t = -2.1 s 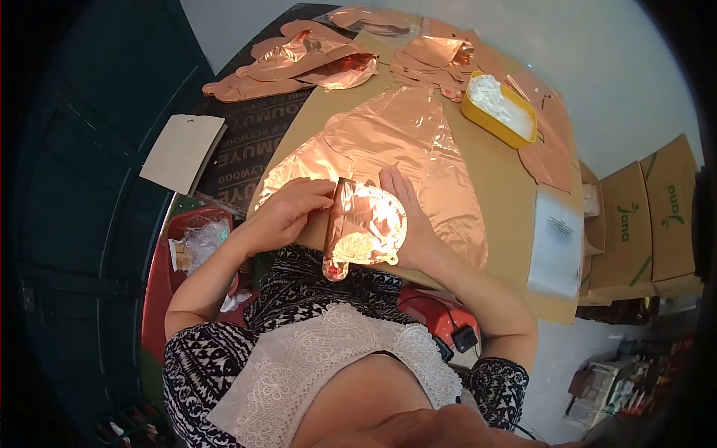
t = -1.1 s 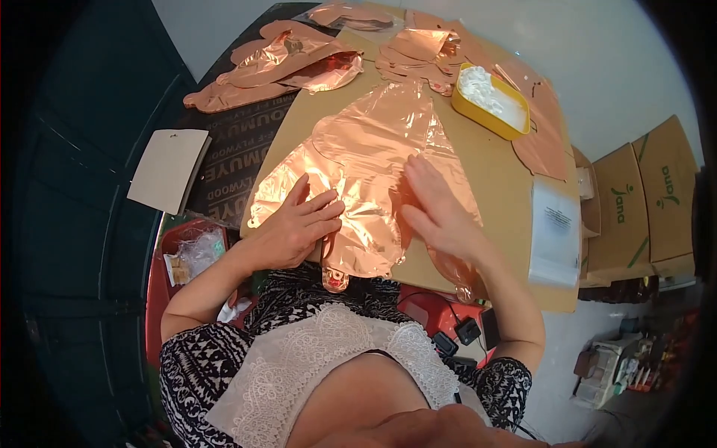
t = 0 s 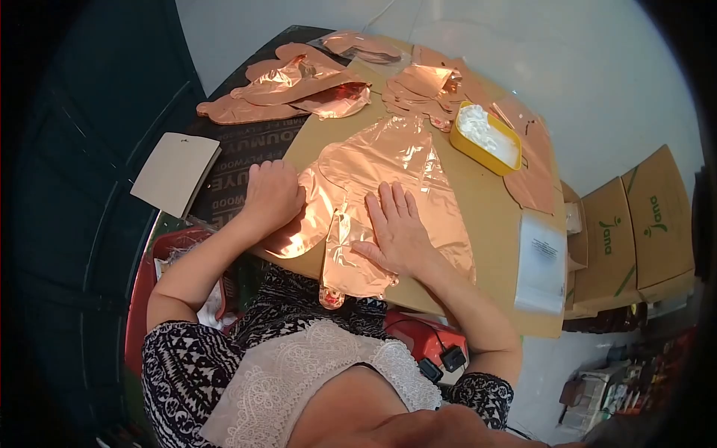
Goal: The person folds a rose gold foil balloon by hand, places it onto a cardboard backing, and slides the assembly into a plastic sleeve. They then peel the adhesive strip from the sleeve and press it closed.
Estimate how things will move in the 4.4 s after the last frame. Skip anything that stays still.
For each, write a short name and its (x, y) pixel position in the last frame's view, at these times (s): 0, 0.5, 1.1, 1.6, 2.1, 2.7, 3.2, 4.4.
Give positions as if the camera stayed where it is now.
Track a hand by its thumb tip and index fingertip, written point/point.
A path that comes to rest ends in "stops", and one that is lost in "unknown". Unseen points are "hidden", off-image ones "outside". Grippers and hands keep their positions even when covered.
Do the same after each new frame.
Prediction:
rose gold foil balloon: (364, 202) (372, 202) (389, 208) (404, 209) (402, 210) (401, 214) stops
left hand: (295, 185)/(289, 179) (320, 167)/(312, 174) (327, 193)/(353, 165) (366, 228)/(385, 213) (358, 168)/(358, 139) (380, 191)/(387, 160) (384, 206)/(389, 164) unknown

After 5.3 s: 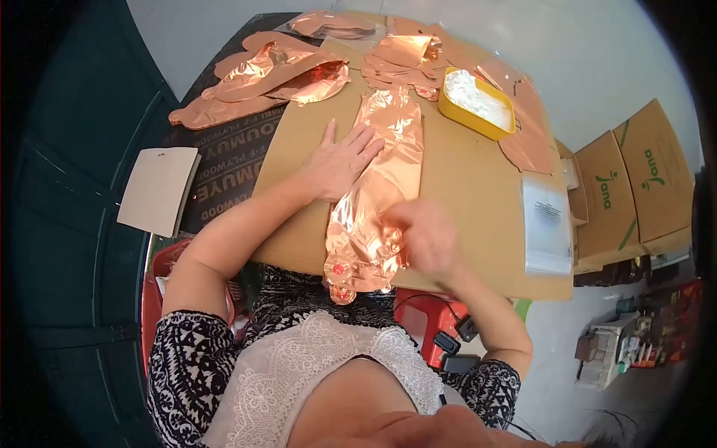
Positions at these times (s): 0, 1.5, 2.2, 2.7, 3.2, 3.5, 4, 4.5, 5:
rose gold foil balloon: (378, 188) (371, 192) (373, 194) (377, 194) (381, 194) (386, 196) (396, 207) (382, 219) (381, 224)
left hand: (364, 171)/(378, 138) (372, 157)/(375, 130) unknown
right hand: (397, 235)/(395, 210) (400, 218)/(398, 179) (388, 291)/(388, 224) (375, 279)/(364, 242) (378, 280)/(364, 250) (384, 275)/(371, 249) (394, 284)/(377, 255) (425, 260)/(425, 241) (411, 257)/(409, 244)

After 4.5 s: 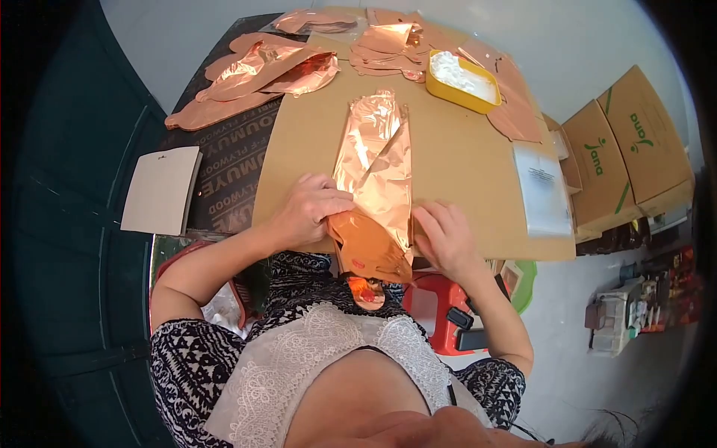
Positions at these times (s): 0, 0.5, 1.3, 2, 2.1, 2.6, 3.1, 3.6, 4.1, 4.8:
rose gold foil balloon: (375, 195) (375, 200) (380, 161) (382, 163) (384, 163) (378, 164) (379, 161) (372, 185) (377, 237) (368, 245)
left hand: (345, 221)/(354, 207) (339, 228)/(350, 214) (349, 175)/(348, 179) (364, 168)/(358, 130) (378, 185)/(382, 141) (377, 195)/(380, 149) (380, 188)/(382, 148) (370, 213)/(371, 171) (346, 257)/(349, 228) (330, 267)/(321, 266)
right hand: (423, 232)/(420, 212) (408, 230)/(405, 217) (407, 204)/(427, 171) (406, 205)/(431, 170) (406, 207)/(430, 171) (411, 209)/(435, 171) (383, 215)/(404, 174) (406, 265)/(390, 276) (396, 256)/(380, 247) (387, 276)/(377, 264)

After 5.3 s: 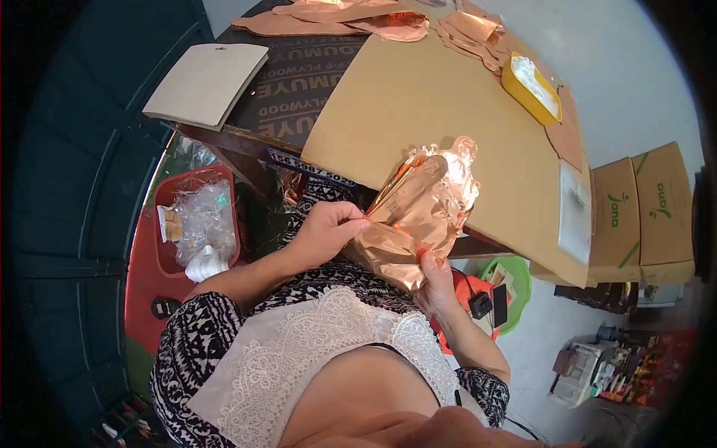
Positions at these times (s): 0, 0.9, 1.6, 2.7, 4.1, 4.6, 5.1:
rose gold foil balloon: (416, 216) (410, 221) (405, 219) stops
left hand: (366, 225)/(362, 230) (368, 217)/(369, 218) (365, 217)/(368, 209) (363, 213)/(364, 220) (369, 207)/(373, 207) (370, 210)/(369, 220) (375, 212)/(381, 214)
right hand: (426, 253)/(413, 239) (422, 253)/(410, 236) (420, 252)/(403, 240) (433, 246)/(412, 249) (421, 245)/(409, 246) (424, 243)/(412, 246) (430, 236)/(410, 235)

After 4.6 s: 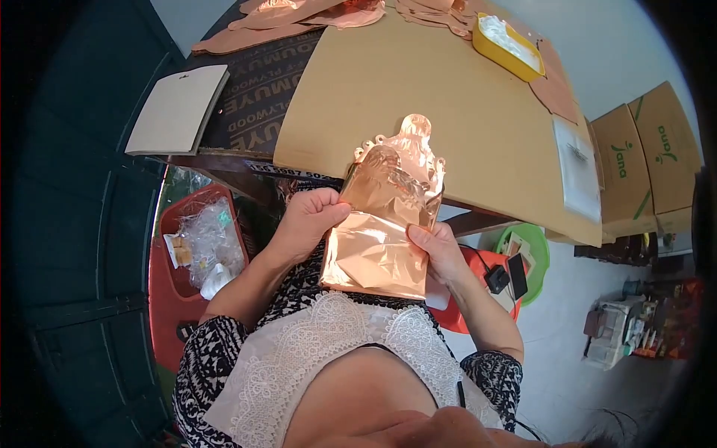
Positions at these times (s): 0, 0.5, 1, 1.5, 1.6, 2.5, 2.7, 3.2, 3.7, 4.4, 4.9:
rose gold foil balloon: (385, 215) (387, 214) (383, 201) (386, 219) (384, 226) (372, 254) (372, 253) (372, 252) (391, 221) (405, 172) (412, 133)
left hand: (348, 207)/(348, 217) (352, 209)/(361, 209) (344, 206)/(353, 203) (349, 207)/(361, 208) (349, 206)/(361, 206) (355, 195)/(350, 212) (359, 196)/(354, 210) (359, 195)/(355, 208) (371, 193)/(383, 190) (382, 160)/(392, 143) (392, 125)/(402, 110)
right hand: (413, 230)/(402, 235) (418, 222)/(398, 223) (427, 230)/(415, 226) (414, 229)/(404, 223) (415, 229)/(405, 222) (428, 247)/(406, 249) (431, 249)/(407, 250) (413, 242)/(406, 251) (435, 214)/(428, 225) (445, 190)/(456, 150) (414, 202)/(417, 180)

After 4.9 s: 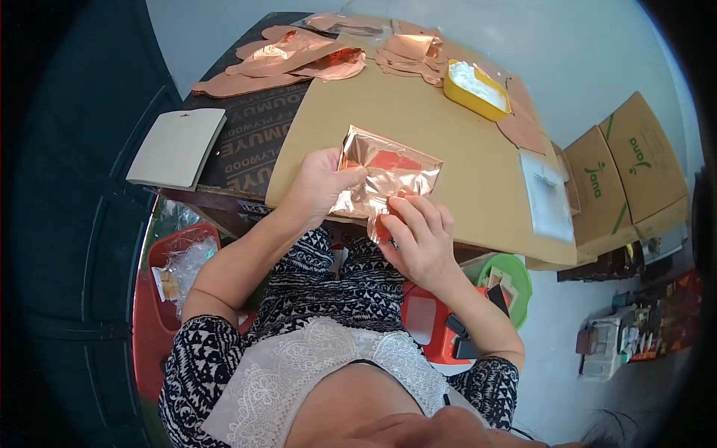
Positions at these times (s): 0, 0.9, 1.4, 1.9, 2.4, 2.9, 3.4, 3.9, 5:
rose gold foil balloon: (384, 179) (396, 187) (387, 186) (382, 209) (400, 178) (482, 193) (488, 198) (493, 204) (496, 211)
left hand: (367, 173)/(376, 160) (380, 181)/(388, 168) (373, 180)/(380, 172) (357, 171)/(360, 184) (320, 142)/(324, 147) (183, 118)/(184, 115) (187, 113)/(193, 108) (177, 101)/(181, 98) (198, 197)/(193, 178)
right hand: (388, 238)/(389, 218) (395, 222)/(401, 205) (396, 220)/(396, 200) (396, 234)/(393, 219) (437, 212)/(434, 195) (499, 198)/(493, 195) (503, 199)/(496, 196) (508, 205)/(500, 203) (510, 210)/(506, 212)

